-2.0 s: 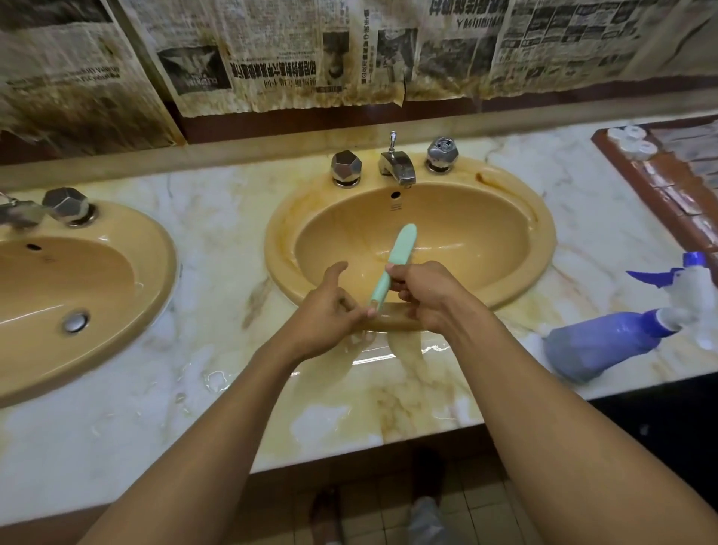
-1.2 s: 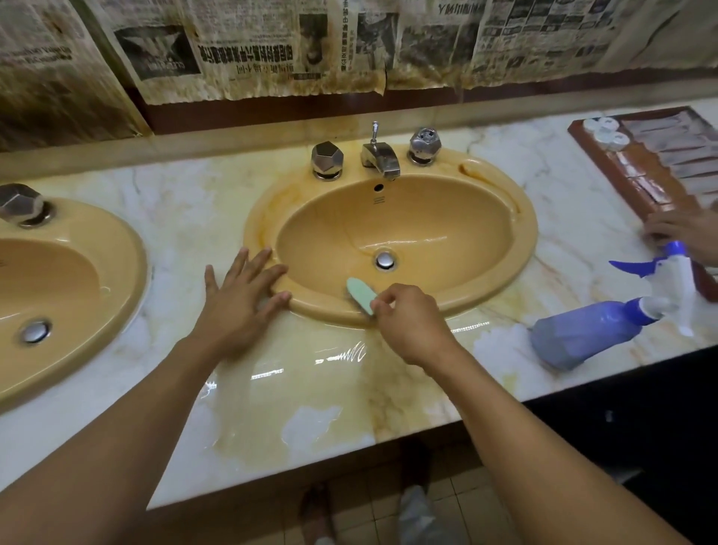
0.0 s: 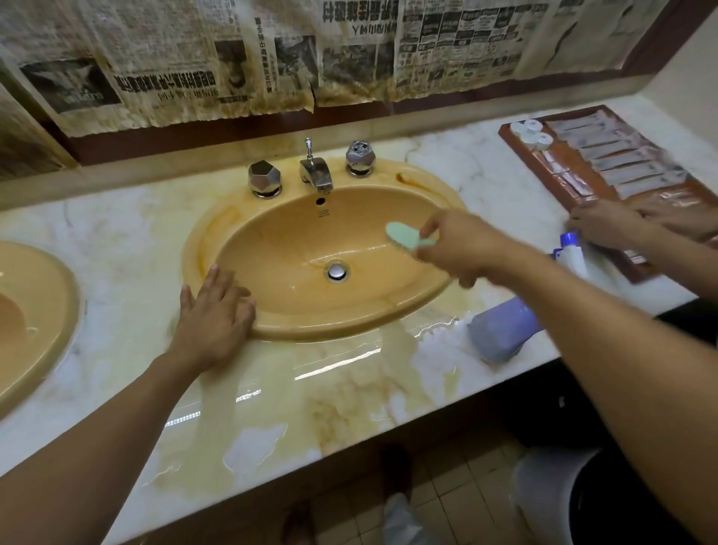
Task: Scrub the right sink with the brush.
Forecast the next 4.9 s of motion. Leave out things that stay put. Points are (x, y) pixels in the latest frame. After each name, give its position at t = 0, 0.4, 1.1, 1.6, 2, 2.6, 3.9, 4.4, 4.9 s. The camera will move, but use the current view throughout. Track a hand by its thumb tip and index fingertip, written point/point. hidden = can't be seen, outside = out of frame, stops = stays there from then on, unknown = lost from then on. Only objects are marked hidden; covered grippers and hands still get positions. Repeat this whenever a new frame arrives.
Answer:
mint green scrub brush: (417, 240) (467, 166) (473, 210) (466, 236) (428, 272) (464, 209) (442, 173) (417, 179) (390, 175)
left hand: (248, 301)/(247, 295) (236, 274)/(210, 256) (187, 306)/(180, 286) stops
right hand: (413, 249)/(424, 242) (484, 161)/(482, 169) (486, 210)/(479, 217) (480, 226)/(471, 231) (440, 262)/(432, 269) (475, 209)/(469, 208) (452, 171)/(445, 174) (428, 176)/(419, 177) (401, 173)/(391, 170)

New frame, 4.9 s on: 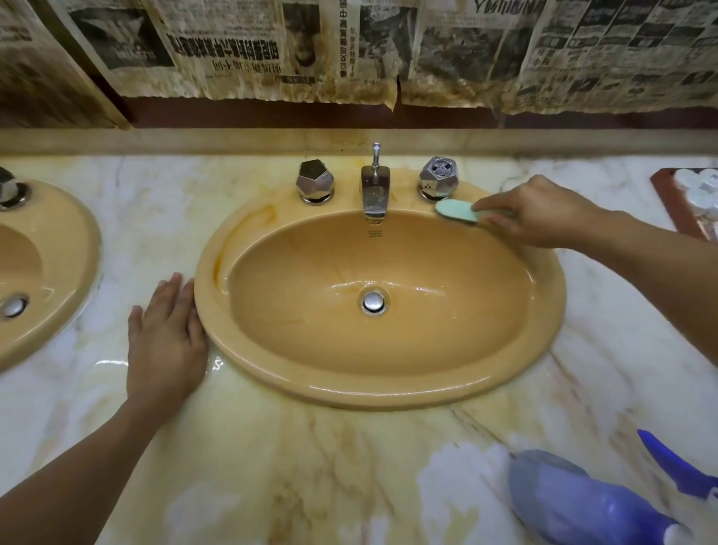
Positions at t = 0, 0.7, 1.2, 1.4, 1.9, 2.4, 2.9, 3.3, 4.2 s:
mint green scrub brush: (470, 212) (426, 210) (477, 216) (480, 204) (460, 162) (460, 171) (476, 194) (486, 189) (425, 160)
right hand: (486, 215)/(474, 205) (441, 213)/(436, 215) (494, 218)/(481, 214) (495, 209)/(482, 200) (472, 159)/(463, 160) (475, 168)/(464, 164) (495, 189)/(482, 197) (514, 183)/(508, 192) (443, 147)/(429, 149)

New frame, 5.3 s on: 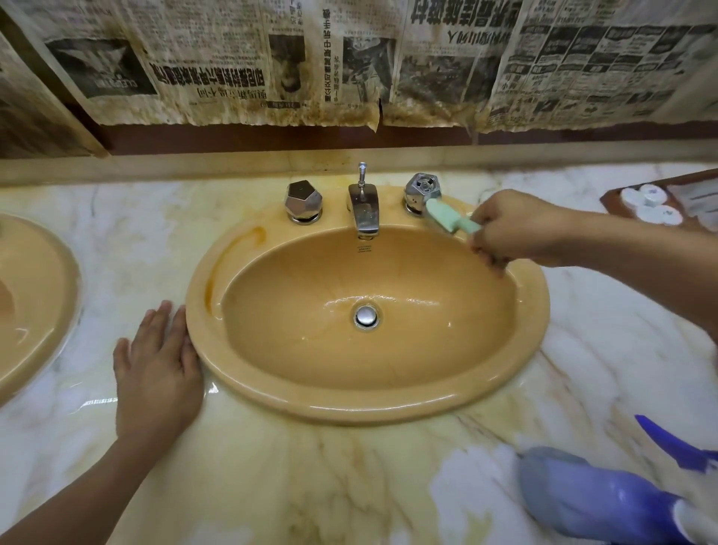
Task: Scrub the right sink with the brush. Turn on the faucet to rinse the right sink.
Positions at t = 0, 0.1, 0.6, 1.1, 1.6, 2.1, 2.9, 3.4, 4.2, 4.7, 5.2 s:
mint green scrub brush: (454, 221) (423, 231) (399, 211) (406, 218) (420, 230) (447, 304) (539, 425) (566, 427) (569, 431) (540, 362) (540, 362)
left hand: (182, 341)/(181, 309) (182, 342)/(181, 310) (181, 340)/(179, 310) (180, 341)/(178, 311) (180, 342)/(178, 313) (180, 350)/(182, 322) (180, 373)/(184, 334) (181, 373)/(183, 334) (182, 373)/(183, 336) (215, 303)/(211, 279) (210, 305)/(208, 279)
right hand: (483, 245)/(484, 256) (443, 245)/(441, 257) (410, 234)/(406, 226) (414, 237)/(411, 218) (423, 238)/(421, 242) (465, 334)/(441, 326) (507, 467)/(530, 436) (514, 452)/(542, 438) (517, 474)/(535, 431) (425, 277)/(441, 244) (404, 197)/(412, 187)

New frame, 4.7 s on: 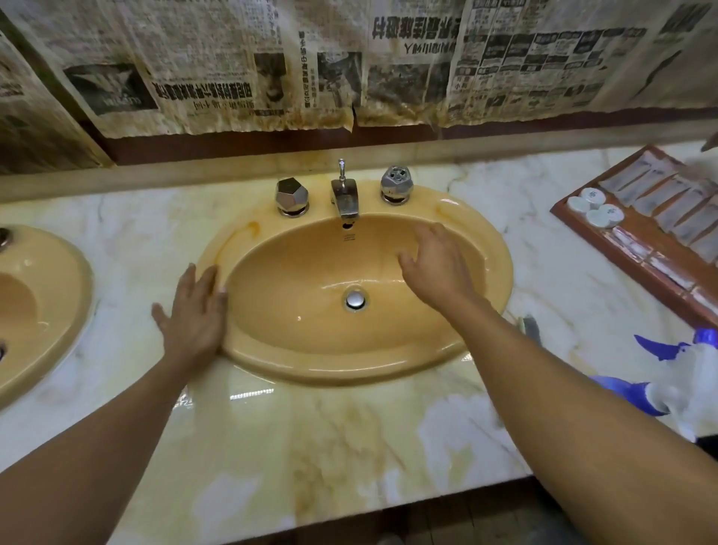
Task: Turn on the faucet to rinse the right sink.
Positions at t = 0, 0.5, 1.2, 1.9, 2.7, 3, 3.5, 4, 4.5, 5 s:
left hand: (218, 285)/(212, 269) (214, 289)/(210, 268) (213, 289)/(211, 266) (242, 263)/(242, 238) (304, 341)/(314, 314) (319, 281)/(334, 263) (293, 308)/(301, 285) (305, 318)/(317, 290) (284, 311)/(299, 283) (321, 352)/(331, 344)
right hand: (401, 250)/(413, 222) (381, 187)/(387, 179) (391, 169)/(392, 165) (357, 237)/(341, 238) (361, 228)/(333, 254) (364, 220)/(322, 242) (327, 250)/(307, 269) (358, 241)/(338, 248) (355, 239)/(335, 244) (363, 240)/(347, 254)

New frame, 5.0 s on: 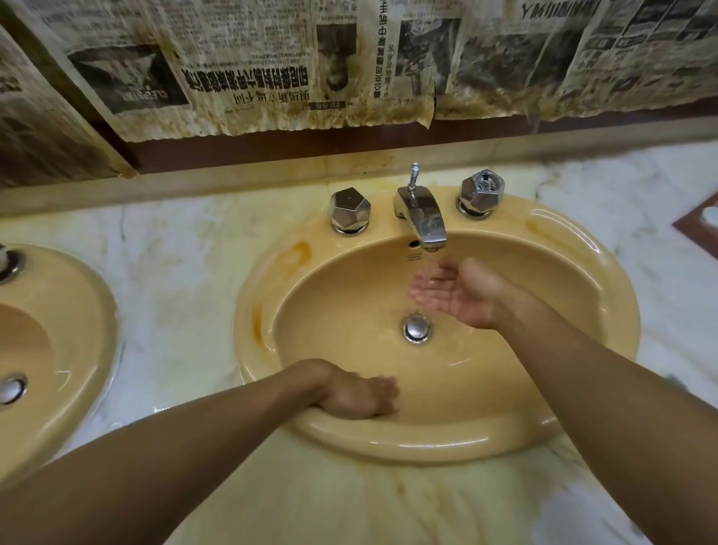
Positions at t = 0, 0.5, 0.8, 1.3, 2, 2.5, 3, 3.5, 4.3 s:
left hand: (389, 407)/(394, 388) (390, 398)/(391, 373) (444, 409)/(444, 397) (419, 412)/(424, 396) (385, 288)/(402, 297) (456, 286)/(485, 307) (434, 251)/(459, 272) (504, 312)/(526, 346) (465, 288)/(489, 309)
right hand: (437, 265)/(416, 281) (425, 297)/(414, 323) (481, 323)/(489, 344) (419, 270)/(395, 285) (469, 307)/(452, 328) (524, 313)/(522, 330) (443, 398)/(449, 373) (510, 355)/(501, 300) (514, 354)/(498, 322)

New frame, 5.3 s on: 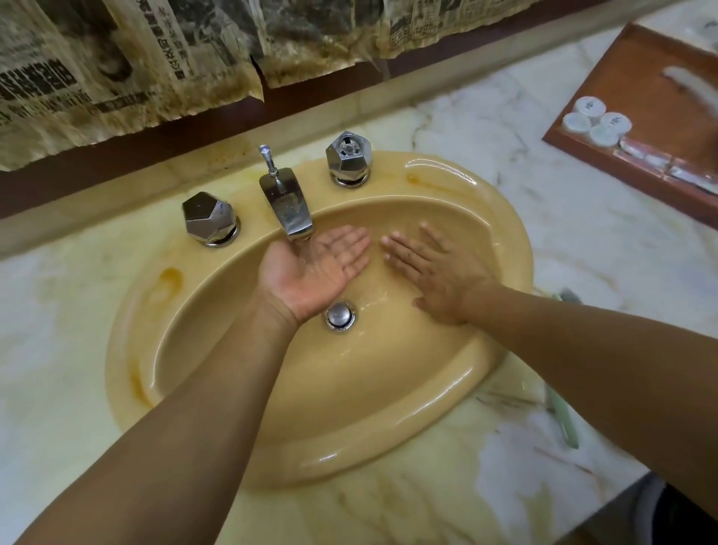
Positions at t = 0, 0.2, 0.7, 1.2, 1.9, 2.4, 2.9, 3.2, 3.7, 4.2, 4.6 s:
left hand: (309, 228)/(361, 233) (301, 214)/(361, 221) (291, 218)/(335, 219) (276, 229)/(318, 227) (292, 246)/(330, 250) (307, 256)/(346, 276) (319, 245)/(352, 255) (319, 317)/(340, 354) (354, 270)/(390, 294) (299, 244)/(334, 262) (268, 276)/(295, 302)
right hand: (406, 293)/(385, 246) (402, 264)/(373, 234) (401, 280)/(368, 250) (381, 281)/(350, 254) (375, 284)/(348, 258) (325, 408)/(326, 386) (379, 326)/(372, 294) (339, 381)/(338, 347) (397, 362)/(403, 332) (423, 322)/(414, 290) (349, 374)/(353, 335)

